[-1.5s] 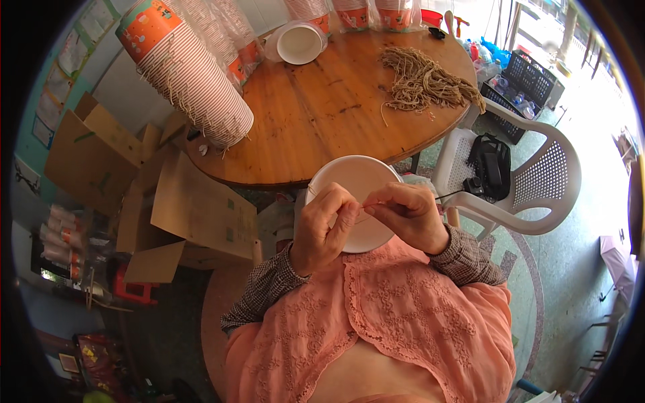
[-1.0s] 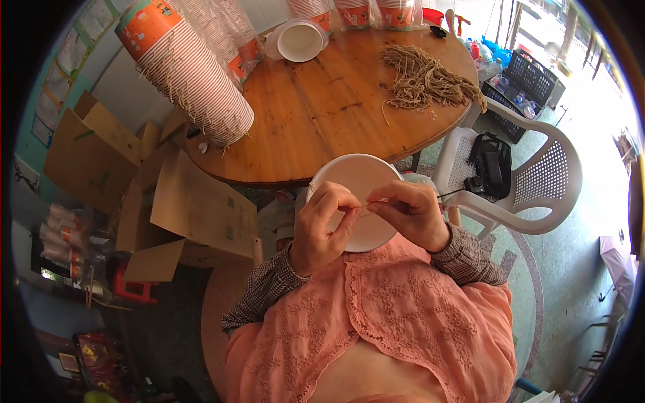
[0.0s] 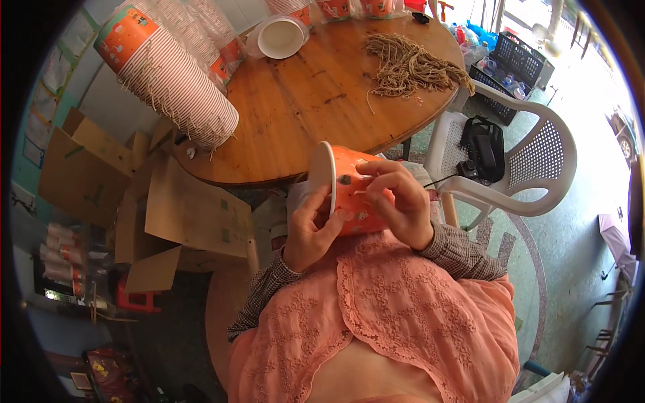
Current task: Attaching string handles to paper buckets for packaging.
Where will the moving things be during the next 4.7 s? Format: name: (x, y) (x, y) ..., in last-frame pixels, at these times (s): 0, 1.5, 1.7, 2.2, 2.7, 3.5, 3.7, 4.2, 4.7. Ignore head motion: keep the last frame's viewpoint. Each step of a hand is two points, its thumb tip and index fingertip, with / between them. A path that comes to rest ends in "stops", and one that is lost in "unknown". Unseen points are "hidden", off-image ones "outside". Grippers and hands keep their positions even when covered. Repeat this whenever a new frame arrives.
orange paper bucket: (349, 188) (325, 182) (321, 187) (322, 195) (329, 194) (325, 176) (327, 179) (324, 186) (323, 189)
piece of tan twine: (361, 192) (361, 208) (366, 212) (370, 224) (369, 221) (315, 171) (336, 168) (333, 174) (338, 176)
left hand: (346, 209)/(343, 180) (351, 225)/(351, 205) (360, 227)/(358, 212) (370, 227)/(365, 220) (369, 221)/(366, 216) (331, 202)/(330, 200) (330, 208)/(329, 201) (345, 220)/(347, 209) (352, 223)/(358, 222)
right hand: (374, 193)/(373, 187) (367, 215)/(366, 206) (369, 222)/(370, 212) (375, 226)/(374, 219) (384, 217)/(378, 207) (345, 220)/(346, 211) (346, 214)/(349, 207) (353, 209)/(354, 201) (372, 201)/(358, 192)

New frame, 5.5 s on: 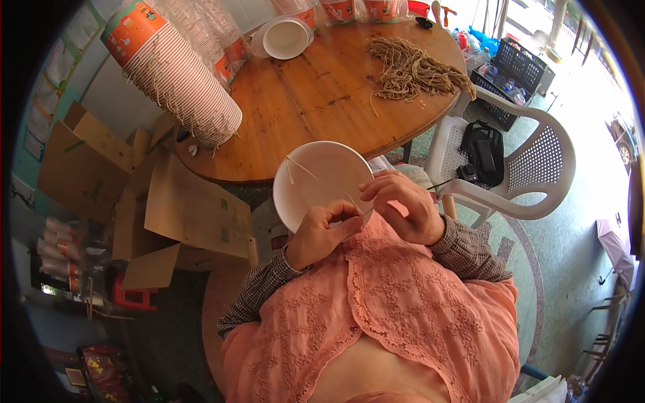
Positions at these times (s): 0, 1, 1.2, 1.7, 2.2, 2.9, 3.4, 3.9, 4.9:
orange paper bucket: (324, 186) (351, 183) (351, 183) (351, 182) (350, 183) (356, 182) stops
piece of tan twine: (348, 197) (363, 177) (365, 173) (361, 182) (360, 183) (356, 182) (356, 184) (358, 183) (363, 191)
left hand: (359, 218)/(361, 217) (347, 214)/(349, 209) (348, 213)/(352, 210) (337, 204)/(338, 201) (340, 207)/(339, 200) (334, 198)/(344, 198) (337, 206)/(345, 199) (338, 202)/(347, 200) (349, 219)/(348, 216)
right hand: (378, 207)/(378, 201) (357, 217)/(353, 214) (356, 205)/(352, 199) (352, 210)/(354, 203) (351, 211)/(353, 205) (357, 206)/(356, 197) (359, 202)/(361, 196) (361, 209)/(358, 196) (370, 194)/(369, 186)

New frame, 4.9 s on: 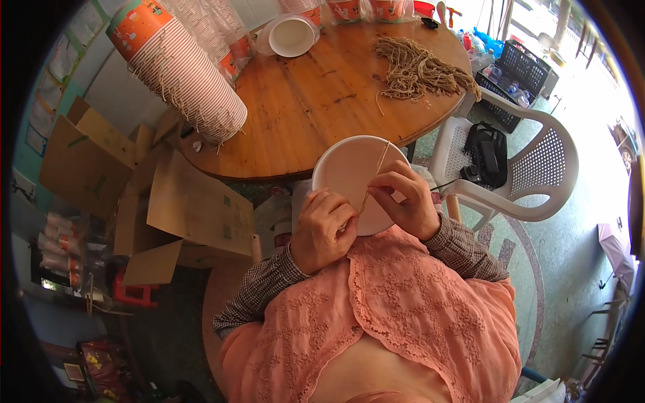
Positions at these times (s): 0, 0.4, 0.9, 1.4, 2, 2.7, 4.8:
orange paper bucket: (362, 182) (362, 183) (362, 181) (371, 186) (373, 189) (258, 109) (141, 33)
piece of tan twine: (369, 189) (369, 190) (377, 170) (374, 197) (362, 209) (221, 141) hidden
left hand: (354, 217)/(353, 214) (354, 221)/(353, 218) (367, 204)/(365, 194) (355, 213)/(354, 212) (341, 232)/(343, 225) (230, 132)/(224, 125) (110, 19)/(99, 24)
right hand: (376, 193)/(375, 185) (377, 187)/(378, 181) (376, 194)/(375, 185) (400, 169)/(395, 157) (422, 138)/(423, 131) (331, 128)/(336, 123) (316, 107)/(307, 100)

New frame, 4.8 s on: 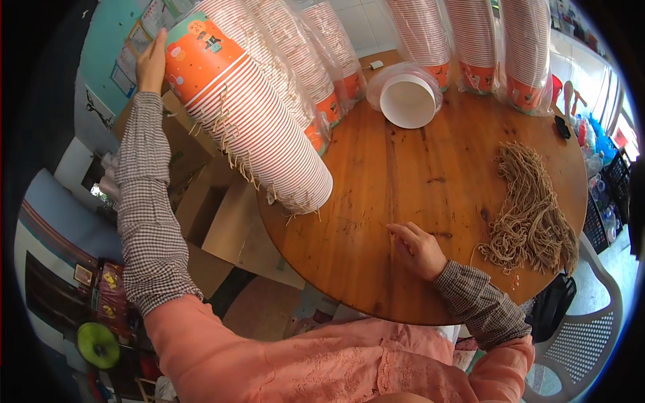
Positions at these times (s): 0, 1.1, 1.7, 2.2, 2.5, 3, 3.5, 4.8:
orange paper bucket: (205, 55) hidden hidden hidden (192, 70) stops
orange paper bucket: (407, 103) (407, 103) (404, 107) (410, 133) (402, 171) (390, 175) (387, 173) (370, 165)
piece of tan twine: hidden hidden hidden hidden hidden hidden (475, 223) (447, 218)
left hand: (157, 34)/(147, 35) (372, 118)/(366, 113) (382, 115)/(375, 114) (361, 135)/(370, 128) (357, 158)/(369, 146) (327, 161)/(349, 154) (354, 166)/(353, 154) (399, 201)/(399, 214)
right hand: (398, 241)/(391, 228) (430, 118)/(438, 113) (429, 115)/(435, 115) (444, 146)/(450, 146) (442, 183)/(447, 179) (469, 200)/(470, 195) (484, 231)/(486, 226) (407, 214)/(408, 210)

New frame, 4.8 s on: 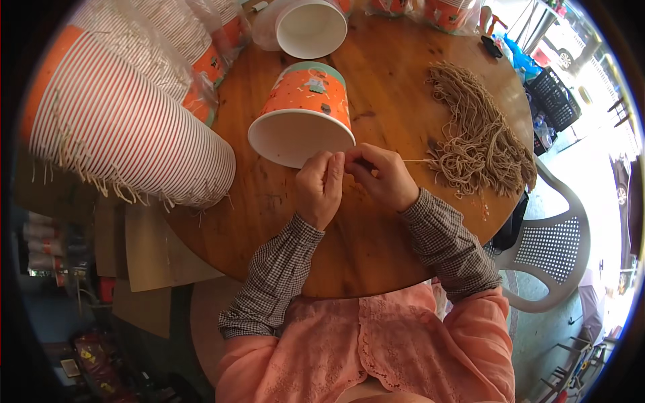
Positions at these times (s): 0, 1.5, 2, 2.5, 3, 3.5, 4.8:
orange paper bucket: (304, 113) (304, 113) (304, 113) (304, 113) (282, 114) (329, 105) (324, 101)
piece of tan twine: (403, 160) (402, 159) (402, 159) (403, 161) (398, 153) (406, 146) (402, 162)
left hand: (338, 152)/(339, 167) (345, 165)/(341, 164) (342, 166)/(339, 162) (338, 162)/(337, 158) (329, 138)/(311, 128) (334, 170)/(326, 150) (323, 148)/(320, 135)
right hand: (351, 165)/(350, 160) (356, 167)/(358, 165) (354, 168)/(357, 165) (350, 169)/(353, 164) (364, 154)/(366, 151) (380, 136)/(379, 131) (358, 159)/(356, 156)

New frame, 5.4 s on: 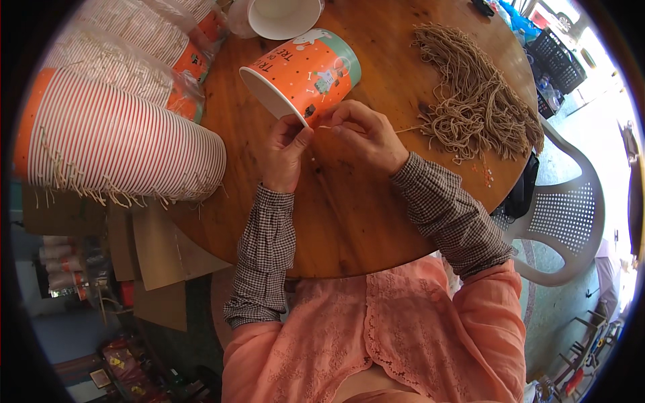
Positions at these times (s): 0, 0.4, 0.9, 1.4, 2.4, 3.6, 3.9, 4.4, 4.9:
orange paper bucket: (301, 79) (301, 79) (302, 80) (295, 84) (258, 139) (265, 123) (252, 126) (246, 130) (248, 134)
piece of tan twine: (391, 131) (391, 133) (392, 133) (394, 130) (384, 133) (370, 124) (363, 118) (335, 121) (361, 115)
left hand: (308, 127)/(307, 115) (317, 130)/(315, 113) (325, 133)/(323, 118) (324, 127)/(322, 120) (307, 129)/(303, 127) (335, 129)/(338, 124) (318, 117)/(325, 115) (317, 125)/(322, 115) (304, 117)/(305, 104)
right hand: (336, 137)/(337, 131) (336, 129)/(338, 125) (335, 130)/(337, 125) (334, 124)/(335, 118) (325, 139)/(326, 129) (344, 120)/(343, 109) (336, 130)/(337, 116) (341, 121)/(343, 115) (342, 124)/(339, 118)

